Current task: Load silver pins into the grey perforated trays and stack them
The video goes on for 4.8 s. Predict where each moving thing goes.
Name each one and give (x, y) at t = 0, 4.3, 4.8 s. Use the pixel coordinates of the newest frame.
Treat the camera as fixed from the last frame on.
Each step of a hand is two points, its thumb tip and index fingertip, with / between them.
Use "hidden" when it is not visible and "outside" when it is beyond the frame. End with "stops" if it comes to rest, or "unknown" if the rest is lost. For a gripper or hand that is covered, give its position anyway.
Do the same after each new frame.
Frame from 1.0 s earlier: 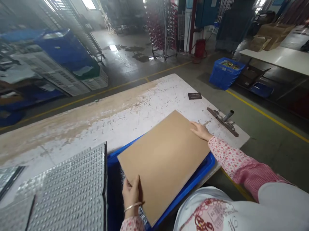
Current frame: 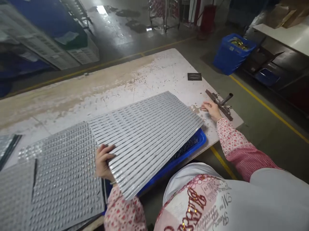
grey dimpled tray with cardboard backing: (145, 138) outside outside
right hand: (203, 104)/(203, 102) (136, 122)/(137, 123) (127, 104)/(126, 103)

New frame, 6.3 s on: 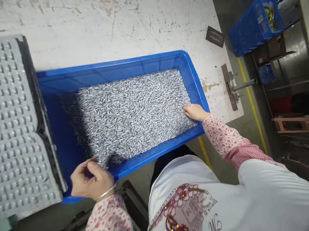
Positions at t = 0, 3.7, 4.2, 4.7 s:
right hand: (185, 112)/(185, 113) (163, 78)/(160, 71) (149, 141)/(140, 136) (165, 122)/(156, 117)

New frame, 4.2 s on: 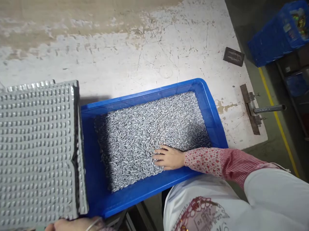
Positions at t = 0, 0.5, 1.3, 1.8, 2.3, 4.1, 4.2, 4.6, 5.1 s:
grey dimpled tray with cardboard backing: (36, 156) (36, 156) outside outside outside (161, 144) (162, 140) (164, 143) (155, 146)
right hand: (162, 168)/(155, 163) (179, 148)/(171, 143) (56, 183)/(66, 174) outside unknown

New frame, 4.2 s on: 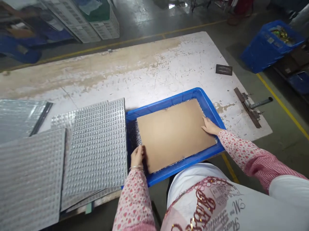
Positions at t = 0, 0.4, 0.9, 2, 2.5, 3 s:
grey dimpled tray with cardboard backing: (175, 135) (176, 133) (170, 136) (176, 123) (182, 120) (185, 122)
right hand: (202, 126)/(201, 117) (200, 122)/(201, 120) (193, 126)/(189, 125) (212, 117)/(206, 115) (214, 110)/(214, 109) (212, 113)/(212, 113)

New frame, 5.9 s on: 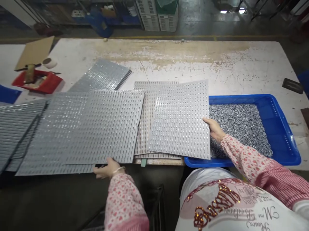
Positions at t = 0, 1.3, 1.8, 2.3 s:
grey dimpled tray with cardboard backing: (107, 127) (144, 114) stops
grey dimpled tray with cardboard backing: (181, 121) (179, 123) (199, 86) (220, 128)
left hand: (114, 155)/(101, 157) (172, 131)/(164, 133) unknown
right hand: (201, 120)/(202, 121) (217, 102)/(218, 103) (267, 91)/(256, 95) (270, 107)/(260, 108)

